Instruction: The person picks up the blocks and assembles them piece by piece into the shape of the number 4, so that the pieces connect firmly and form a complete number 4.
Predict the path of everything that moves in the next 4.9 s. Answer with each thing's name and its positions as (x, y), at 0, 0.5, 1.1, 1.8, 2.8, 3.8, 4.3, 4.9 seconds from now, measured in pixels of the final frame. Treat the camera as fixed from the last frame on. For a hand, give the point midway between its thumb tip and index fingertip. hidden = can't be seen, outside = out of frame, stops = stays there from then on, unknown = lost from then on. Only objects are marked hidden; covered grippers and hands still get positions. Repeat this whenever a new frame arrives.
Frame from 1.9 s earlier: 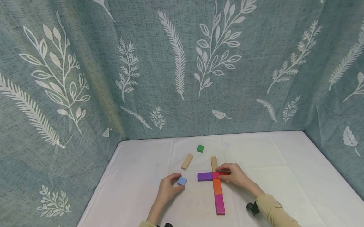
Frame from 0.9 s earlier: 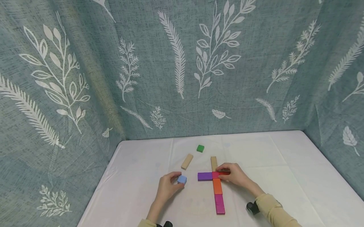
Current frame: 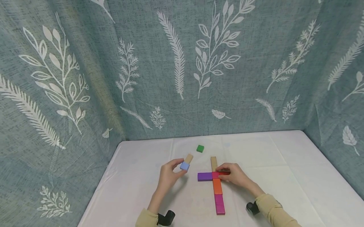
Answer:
light blue square block: (185, 166) (188, 167) (190, 173) (191, 176) stops
left hand: (178, 163) (182, 164) (184, 170) (185, 173) (185, 170) (183, 166) (182, 160) (179, 152)

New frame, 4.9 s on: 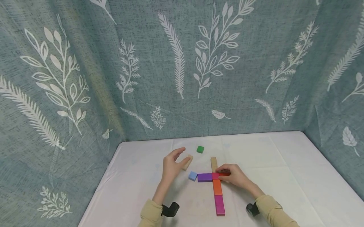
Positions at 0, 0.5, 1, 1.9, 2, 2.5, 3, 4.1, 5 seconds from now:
long plain wooden block: (188, 163) (188, 163) (188, 163) (187, 162) (187, 162) (187, 162) (187, 162) (186, 159) (191, 150)
left hand: (181, 151) (178, 146) (177, 153) (178, 163) (178, 164) (178, 164) (178, 164) (177, 160) (181, 151)

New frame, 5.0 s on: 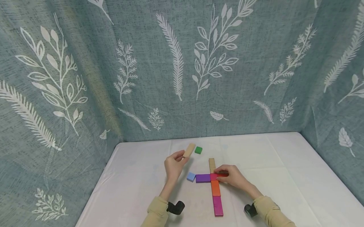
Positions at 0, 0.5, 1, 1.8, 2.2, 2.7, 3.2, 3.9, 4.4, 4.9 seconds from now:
long plain wooden block: (189, 151) (194, 148) (195, 156) (196, 165) stops
left hand: (179, 152) (184, 150) (186, 156) (187, 165) (187, 166) (187, 167) (188, 167) (187, 167) (186, 167) (184, 163)

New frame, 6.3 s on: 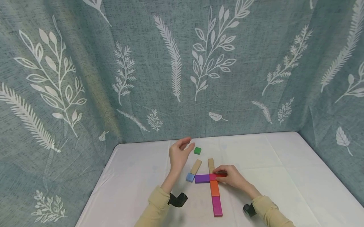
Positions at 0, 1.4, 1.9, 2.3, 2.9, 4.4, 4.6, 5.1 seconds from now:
green square block: (197, 151) (197, 151) (197, 151) (198, 151) (197, 152) (200, 136) (203, 138) (204, 145)
left hand: (185, 140) (186, 142) (188, 146) (190, 149) (189, 150) (191, 135) (193, 136) (195, 142)

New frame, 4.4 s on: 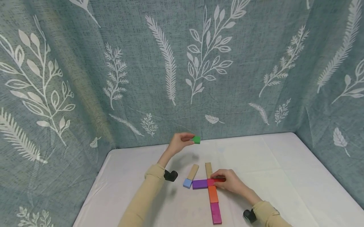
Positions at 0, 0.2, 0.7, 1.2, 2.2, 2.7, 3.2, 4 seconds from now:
green square block: (196, 139) (200, 141) (201, 149) (200, 155) (198, 161) stops
left hand: (187, 138) (190, 139) (191, 146) (191, 152) (189, 157) stops

